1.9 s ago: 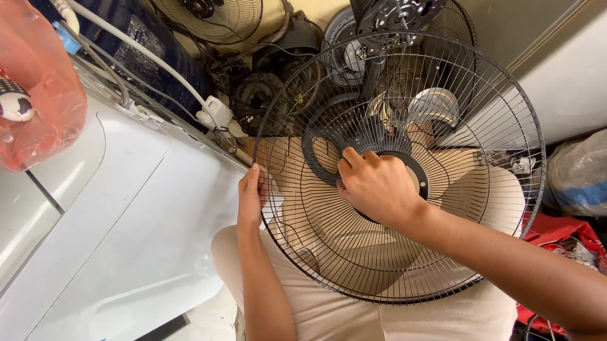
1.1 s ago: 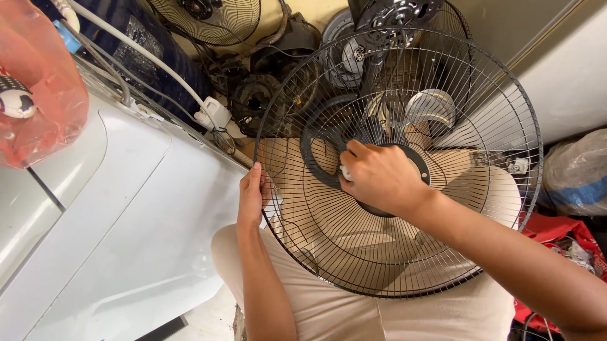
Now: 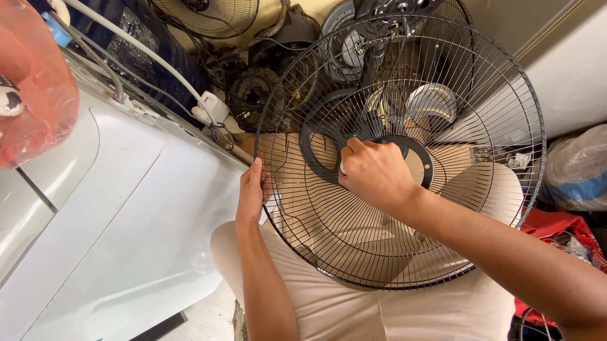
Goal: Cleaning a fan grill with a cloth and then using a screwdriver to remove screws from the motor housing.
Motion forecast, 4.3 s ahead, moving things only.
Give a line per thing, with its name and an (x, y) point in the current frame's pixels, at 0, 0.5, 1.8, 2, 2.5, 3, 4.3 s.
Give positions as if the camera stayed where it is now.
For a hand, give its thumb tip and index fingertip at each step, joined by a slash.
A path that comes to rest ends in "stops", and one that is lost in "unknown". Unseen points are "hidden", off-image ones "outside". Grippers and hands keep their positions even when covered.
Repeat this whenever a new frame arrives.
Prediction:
off-white cleaning cloth: (342, 169) (383, 153) (388, 137) (362, 148) (305, 219) (325, 133) (391, 236)
right hand: (352, 168)/(357, 165) (373, 149)/(380, 139) (376, 129)/(389, 116) (352, 151)/(356, 134) (315, 236)/(309, 222) (304, 149)/(317, 117) (405, 250)/(383, 238)

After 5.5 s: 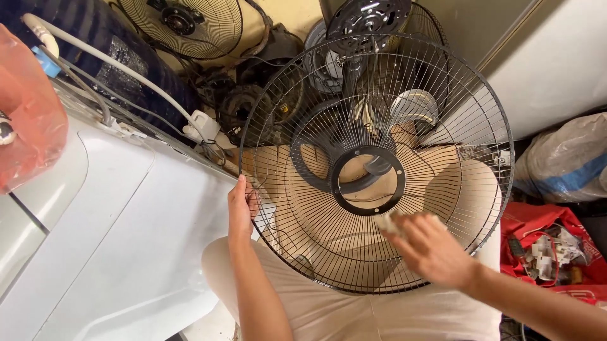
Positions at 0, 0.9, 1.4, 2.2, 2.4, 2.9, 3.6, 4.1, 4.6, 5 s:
black wire fan grill: (375, 167) (376, 169) (380, 169) (385, 169) (382, 170) (378, 171) (364, 177) (364, 176) (375, 175) (363, 161)
off-white cleaning cloth: (386, 223) (333, 187) (268, 144) (267, 119) (253, 136) (277, 82) (311, 76) (437, 28) (428, 29) (454, 29)
left hand: (240, 173)/(246, 195) (241, 173)/(248, 192) (242, 174)/(247, 195) (237, 176)/(246, 193) (236, 180)/(246, 195) (235, 179)/(243, 194) (227, 170)/(239, 177) (216, 184)/(231, 185) (301, 63)/(284, 55) (285, 19)/(249, 70)
right hand: (400, 239)/(388, 235) (332, 198)/(318, 199) (274, 164)/(268, 156) (244, 141)/(245, 146) (235, 156)/(240, 165) (288, 63)/(266, 63) (319, 82)/(317, 61) (452, 39)/(437, 22) (420, 46)/(414, 29) (458, 42)/(452, 35)

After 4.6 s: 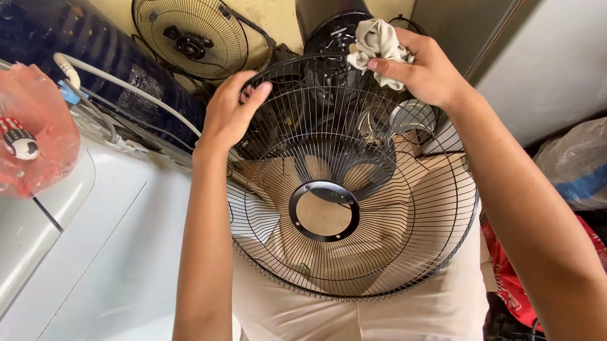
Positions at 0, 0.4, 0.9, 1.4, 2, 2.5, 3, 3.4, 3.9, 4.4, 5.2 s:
black wire fan grill: (343, 184) (332, 171) (335, 216) (305, 208) (308, 216) (309, 222) (307, 220) (307, 221) (307, 222) (303, 225) (304, 225)
off-white cleaning cloth: (379, 52) (408, 49) (274, 64) (330, 62) (234, 151) (279, 148) (232, 184) (291, 192) (247, 170) (272, 159) (345, 152)
left hand: (269, 87)/(260, 79) (254, 51)/(225, 95) (234, 96)/(244, 121) (193, 107)/(194, 140) (191, 133)/(200, 158) (197, 142)/(206, 154) (191, 148)/(203, 161) (188, 152)/(202, 165) (183, 164)/(198, 176) (180, 173)/(193, 185) (180, 181)/(193, 191)
right hand: (372, 67)/(367, 52) (412, 60)/(408, 54) (286, 70)/(295, 61) (345, 73)/(346, 63) (237, 181)/(222, 170) (261, 179)/(248, 174) (227, 184)/(214, 160) (226, 189)/(219, 191) (262, 164)/(258, 169) (277, 170)/(262, 160) (332, 107)/(334, 109)

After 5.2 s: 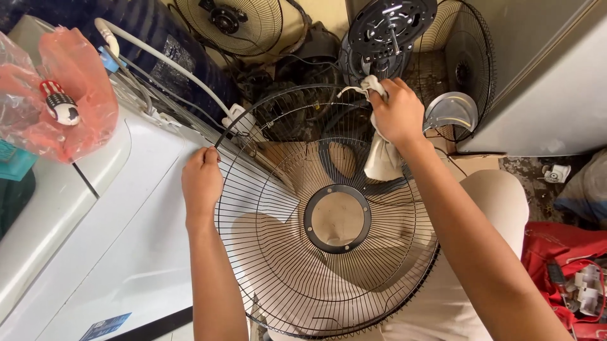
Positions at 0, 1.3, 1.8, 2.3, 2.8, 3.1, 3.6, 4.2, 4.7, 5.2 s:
black wire fan grill: (330, 212) (336, 208) (348, 208) (340, 206) (340, 208) (342, 206) (341, 208) (348, 205) (356, 206) (372, 185)
off-white cleaning cloth: (381, 142) (445, 131) (447, 113) (434, 94) (399, 82) (424, 92) (396, 87) (364, 88) (341, 91) (404, 59)
left hand: (211, 153)/(223, 165) (202, 125)/(215, 138) (266, 91)/(270, 103) (255, 95)/(263, 108) (259, 94)/(265, 107) (259, 92)/(267, 106) (261, 98)/(270, 109) (271, 101)/(283, 102) (269, 90)/(265, 68) (248, 125)/(258, 141)
right hand: (374, 93)/(375, 95) (414, 99)/(415, 104) (390, 72)/(383, 68) (410, 64)/(401, 56) (376, 72)/(371, 63) (389, 72)/(382, 68) (356, 75)/(348, 66) (340, 74)/(338, 72) (297, 86)/(298, 81) (366, 42)/(365, 35)

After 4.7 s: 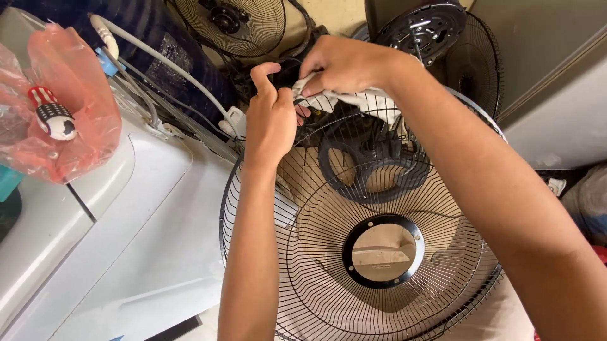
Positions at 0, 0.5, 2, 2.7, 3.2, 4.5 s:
black wire fan grill: (368, 223) (384, 201) (419, 190) (423, 187) (380, 210) (355, 219)
off-white cleaning cloth: (356, 100) (423, 70) (336, 92) (349, 86) (443, 91) (492, 165)
left hand: (279, 97)/(275, 72) (254, 132)/(263, 150) (281, 111)/(294, 128) (285, 108)/(299, 123) (239, 160)/(250, 168) (207, 187)/(217, 190)
right hand: (309, 94)/(309, 87) (384, 50)/(382, 42) (308, 86)/(299, 72) (320, 74)/(316, 78) (426, 78)/(422, 75) (486, 152)/(471, 144)

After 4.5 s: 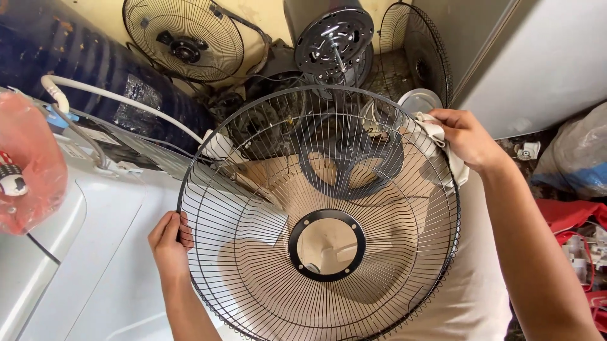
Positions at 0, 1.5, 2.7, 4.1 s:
black wire fan grill: (321, 220) (307, 223) (312, 213) (320, 218)
off-white cleaning cloth: (442, 142) (395, 126) (413, 160) (401, 120)
left hand: (175, 217)/(186, 218) (269, 89)/(274, 115) (209, 112)/(215, 135) (209, 141)/(214, 170)
right hand: (433, 130)/(419, 126) (391, 103)/(376, 106) (415, 123)/(399, 122) (411, 111)/(384, 105)

